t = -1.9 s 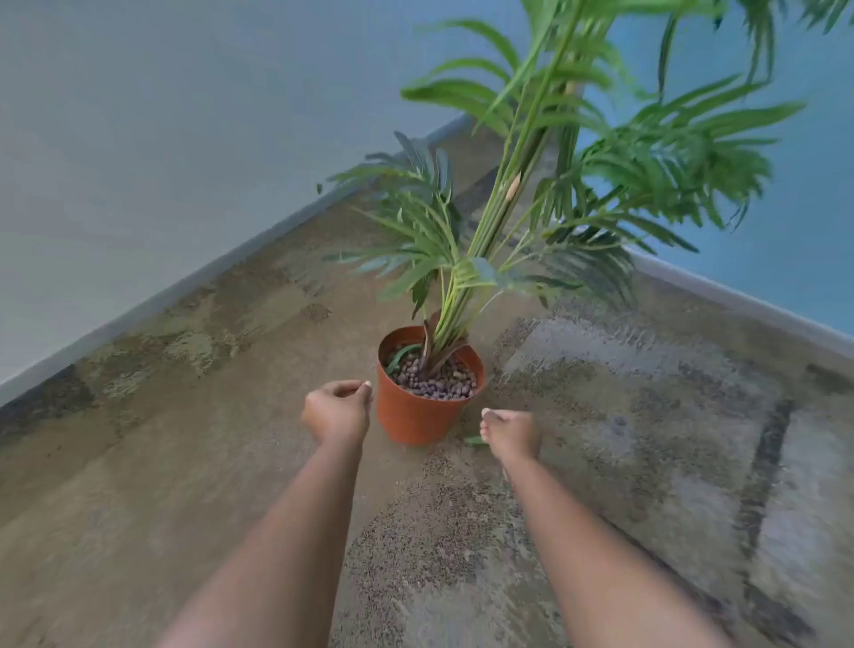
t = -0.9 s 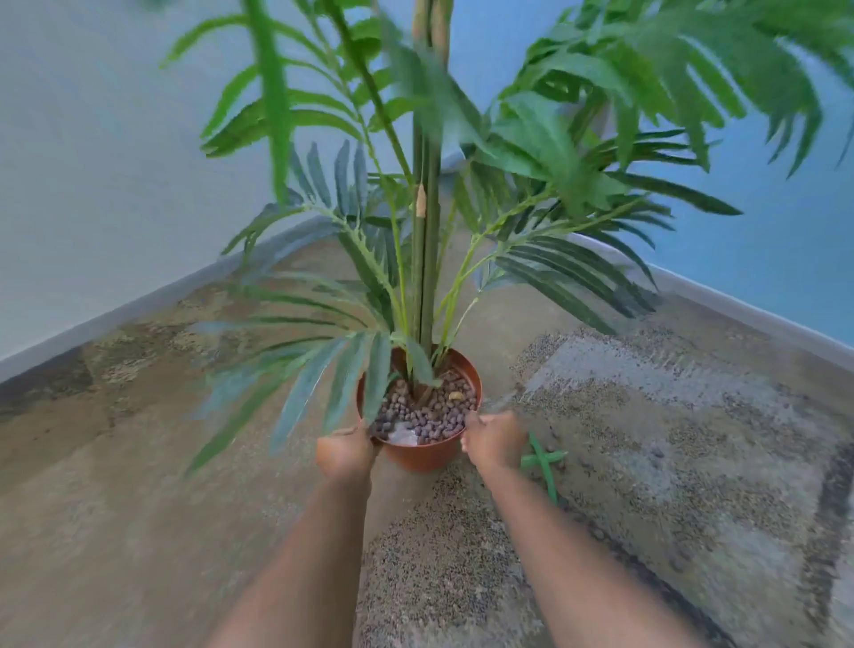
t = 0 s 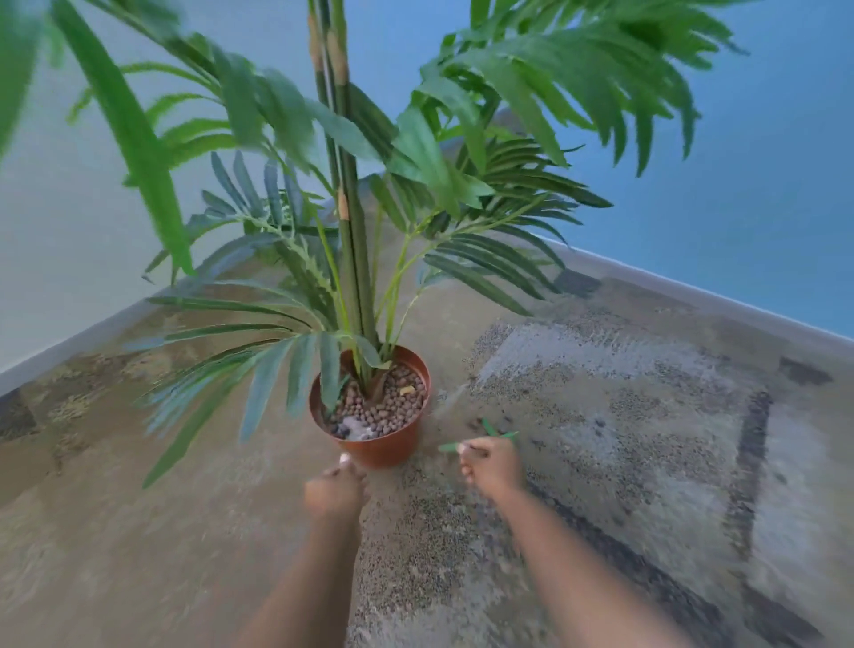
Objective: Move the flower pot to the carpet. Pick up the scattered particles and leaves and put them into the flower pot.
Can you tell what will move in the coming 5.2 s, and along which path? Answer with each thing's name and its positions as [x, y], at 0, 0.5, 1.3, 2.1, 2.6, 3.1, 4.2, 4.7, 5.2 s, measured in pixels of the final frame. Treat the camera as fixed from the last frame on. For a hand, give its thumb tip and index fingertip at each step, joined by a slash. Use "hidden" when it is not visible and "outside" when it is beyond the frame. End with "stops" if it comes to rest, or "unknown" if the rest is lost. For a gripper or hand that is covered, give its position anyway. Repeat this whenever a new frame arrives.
left hand: [357, 467]/[364, 476] [492, 549]/[495, 541] [500, 553]/[513, 533] [535, 508]/[549, 501] [562, 515]/[564, 510] [555, 512]/[554, 500] [575, 534]/[575, 530] [565, 533]/[575, 536] [573, 530]/[579, 530]
right hand: [471, 458]/[469, 456] [614, 513]/[608, 511] outside outside [644, 614]/[638, 609] [642, 501]/[629, 495] [793, 525]/[791, 519] [761, 521]/[742, 501] [802, 481]/[794, 480]

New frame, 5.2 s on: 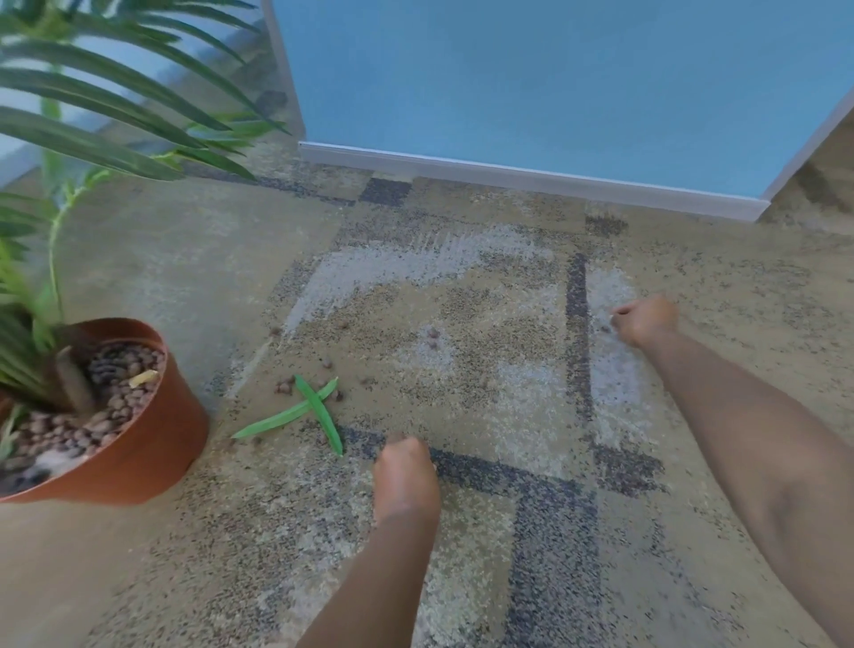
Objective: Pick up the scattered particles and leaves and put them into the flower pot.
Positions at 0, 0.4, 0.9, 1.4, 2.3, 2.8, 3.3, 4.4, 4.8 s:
loose green leaf: [320, 412] [320, 412] [320, 412] [320, 412] [320, 412] [304, 391] [111, 328] outside outside
left hand: [421, 467]/[429, 463] [422, 461]/[426, 455] [28, 352]/[13, 359] [16, 405]/[15, 404] [291, 431]/[294, 399] [301, 420]/[304, 425] [142, 366]/[140, 365] [245, 475]/[256, 408] [249, 461]/[254, 453]
right hand: [621, 325]/[616, 326] [598, 342]/[586, 346] [137, 361]/[133, 352] [180, 344]/[167, 347] [398, 357]/[387, 356] [322, 406]/[319, 405] [188, 330]/[184, 303] [307, 400]/[289, 376] [309, 377]/[305, 378]

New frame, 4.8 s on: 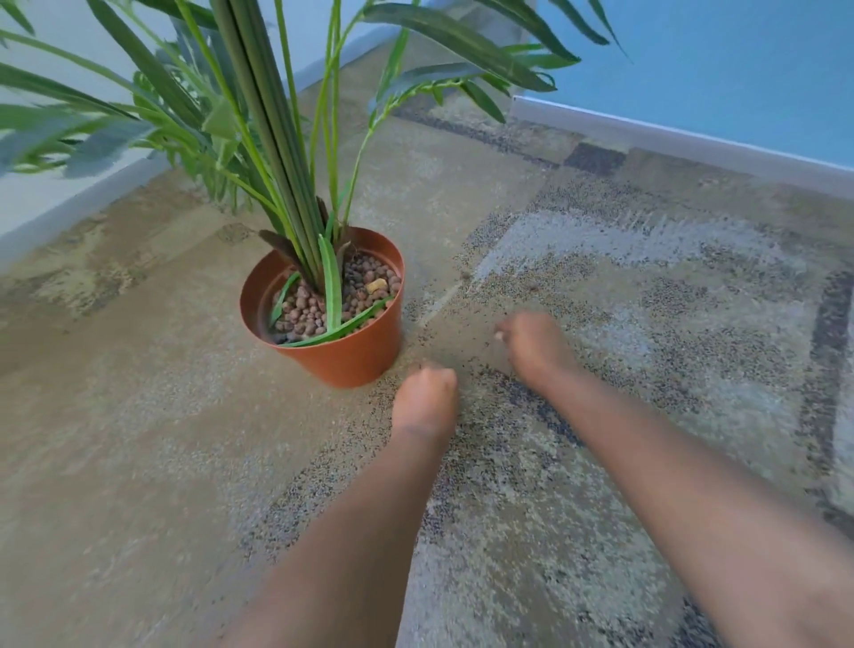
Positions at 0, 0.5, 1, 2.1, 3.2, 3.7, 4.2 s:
left hand: [440, 384]/[444, 379] [315, 301]/[319, 295] [271, 295]/[282, 275] [478, 395]/[443, 361] unknown
right hand: [504, 327]/[498, 326] [368, 270]/[354, 267] [341, 312]/[333, 309] [473, 272]/[466, 266] [347, 304]/[332, 304] [613, 406]/[611, 374] [601, 364]/[599, 346]

